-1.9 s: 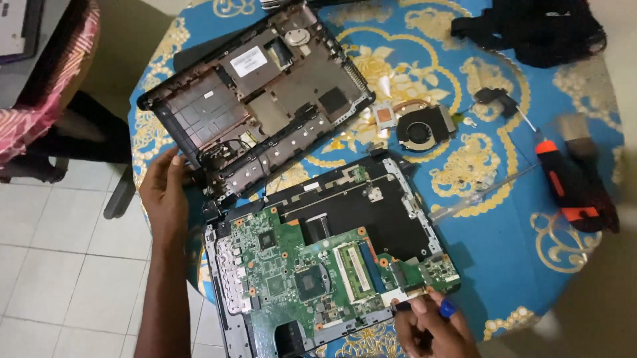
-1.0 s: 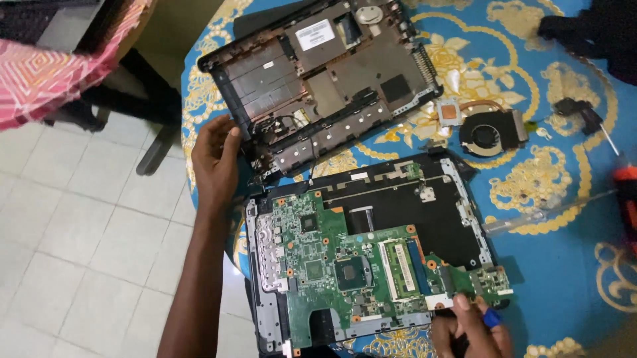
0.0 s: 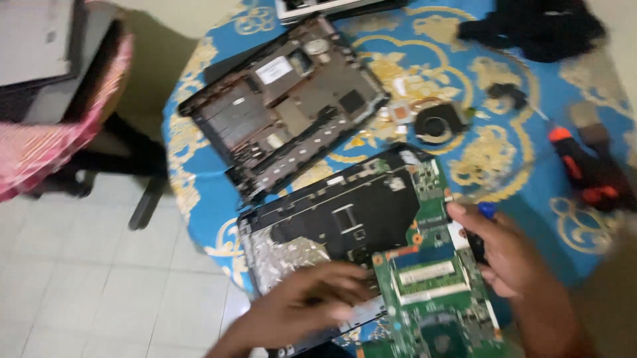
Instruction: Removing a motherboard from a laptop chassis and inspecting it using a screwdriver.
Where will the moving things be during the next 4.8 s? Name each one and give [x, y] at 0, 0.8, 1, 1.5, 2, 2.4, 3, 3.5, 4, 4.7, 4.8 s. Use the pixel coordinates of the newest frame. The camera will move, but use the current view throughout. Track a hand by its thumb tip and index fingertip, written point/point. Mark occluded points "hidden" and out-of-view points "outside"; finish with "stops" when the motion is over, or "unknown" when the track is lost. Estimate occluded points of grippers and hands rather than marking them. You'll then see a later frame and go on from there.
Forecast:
green laptop motherboard: [440, 323] [347, 199] [317, 204] [340, 213] [351, 214] [362, 212] [363, 216] [366, 217] [371, 221] [370, 225] [367, 227]
blue-capped screwdriver: [483, 219] [505, 242] [486, 236] [479, 214] [469, 205] [471, 206] [476, 213] [485, 232] [485, 244] [482, 253] [481, 255]
left hand: [349, 310]/[366, 285] [295, 240]/[305, 252] [294, 242]/[299, 238] [311, 262]/[322, 270] [320, 256]/[324, 271] [320, 262]/[325, 264] [288, 280]/[306, 259] [293, 276]/[303, 254] [301, 285]/[306, 257] [299, 299]/[299, 264] [294, 296]/[295, 263]
right hand: [456, 206]/[451, 215] [474, 244]/[478, 224] [460, 240]/[440, 232] [438, 223]/[427, 199] [436, 213]/[425, 194] [438, 214]/[428, 197] [443, 223]/[432, 203] [449, 237]/[441, 217] [452, 245]/[444, 226] [453, 252]/[444, 232] [451, 254]/[443, 232]

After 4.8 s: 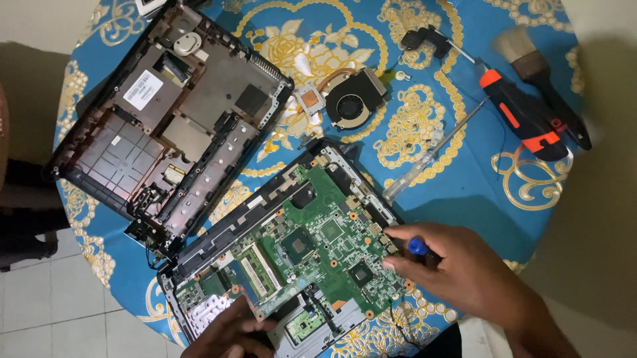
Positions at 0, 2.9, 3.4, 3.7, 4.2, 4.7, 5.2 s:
blue-capped screwdriver: [424, 253] [444, 213] [539, 208] [491, 306] [452, 301] [446, 292] [424, 268]
clear-handled tester screwdriver: [431, 155] [459, 148] [492, 137] [462, 140] stops
right hand: [390, 263]/[384, 232] [428, 216]/[431, 200] [509, 203]/[501, 163] [441, 289]/[440, 234] [421, 291]/[409, 250] [417, 289]/[405, 248] [405, 271]/[400, 233]

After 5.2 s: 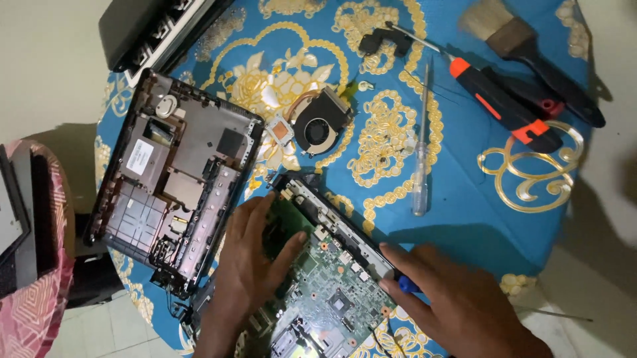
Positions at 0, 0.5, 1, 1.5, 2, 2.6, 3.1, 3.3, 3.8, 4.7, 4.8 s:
blue-capped screwdriver: [411, 285] [403, 278] [417, 274] [423, 274] [424, 276] [427, 274] [431, 272] [433, 271] [403, 242] [326, 181] [326, 183]
left hand: [302, 240]/[273, 193] [343, 253]/[331, 208] [416, 318]/[395, 246] [411, 300]/[391, 263] [357, 226]/[347, 210] [299, 168]/[300, 170] [276, 181]/[287, 171] [239, 221]/[248, 200] outside/[194, 350] outside/[209, 352] outside/[202, 357]
right hand: [389, 291]/[384, 249] [383, 285]/[382, 257] [407, 280]/[393, 263] [409, 280]/[402, 273] [409, 278]/[403, 278] [409, 277]/[398, 269] [411, 272]/[400, 261] [411, 273]/[400, 257] [366, 249]/[369, 218] [305, 198]/[316, 190] [306, 198]/[319, 193]

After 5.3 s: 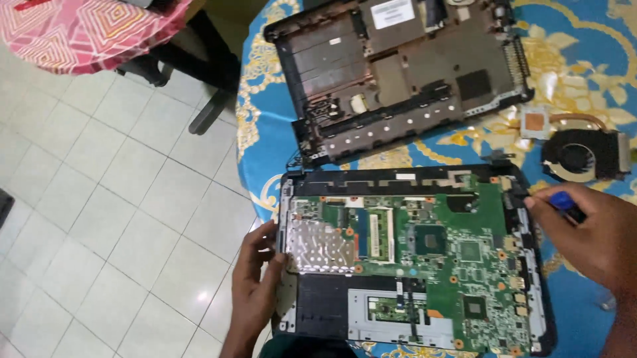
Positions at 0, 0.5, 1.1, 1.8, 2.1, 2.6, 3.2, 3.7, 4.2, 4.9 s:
blue-capped screwdriver: [568, 206] [576, 203] [574, 206] [562, 204] [561, 203] [567, 204] [565, 203] [552, 203] [559, 200] [549, 198]
left hand: [276, 254]/[271, 223] [283, 259]/[277, 226] [286, 257]/[277, 227] [286, 257]/[277, 225] [287, 258]/[276, 226] [287, 256]/[277, 225] [288, 257]/[275, 226] [296, 254]/[262, 214] [397, 290]/[410, 198] [401, 283]/[425, 207]
right hand: [530, 212]/[533, 196] [539, 202]/[544, 204] [533, 203]/[539, 206] [525, 213]/[529, 196] [522, 206]/[530, 202] [529, 213]/[532, 193] [536, 196]/[525, 196] [526, 200]/[518, 196] [531, 198]/[526, 198] [523, 198]/[527, 200]

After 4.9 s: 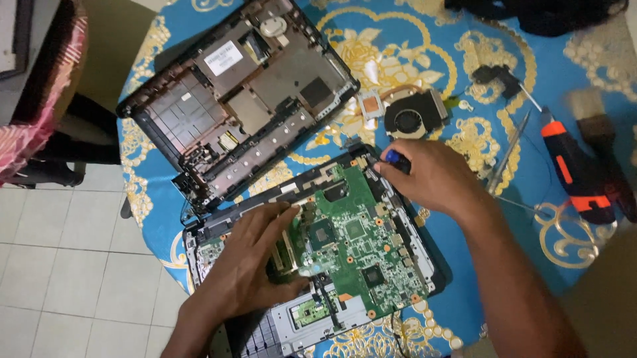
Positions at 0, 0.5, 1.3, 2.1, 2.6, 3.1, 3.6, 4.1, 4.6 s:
green laptop motherboard: [324, 239] [325, 239] [300, 231] [294, 228] [294, 228] [291, 221] [272, 217] [252, 224] [222, 273]
left hand: [309, 283]/[298, 210] [307, 282]/[299, 210] [289, 279]/[270, 208] [285, 275]/[266, 209] [284, 273]/[266, 210] [280, 267]/[260, 204] [259, 271]/[239, 204] [241, 281]/[218, 216] [226, 320]/[194, 276]

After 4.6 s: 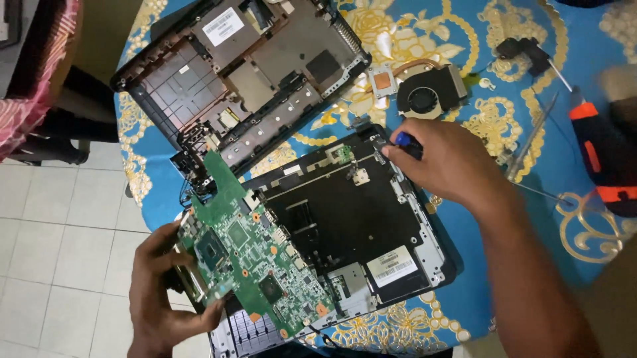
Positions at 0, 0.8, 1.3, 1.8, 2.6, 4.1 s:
green laptop motherboard: [221, 254] [211, 263] [192, 283] [220, 284] [249, 279] [184, 299]
left hand: [225, 301]/[192, 256] [217, 309]/[180, 269] [202, 324]/[162, 288] [215, 329]/[186, 297] [241, 330]/[213, 281] [182, 345]/[148, 315]

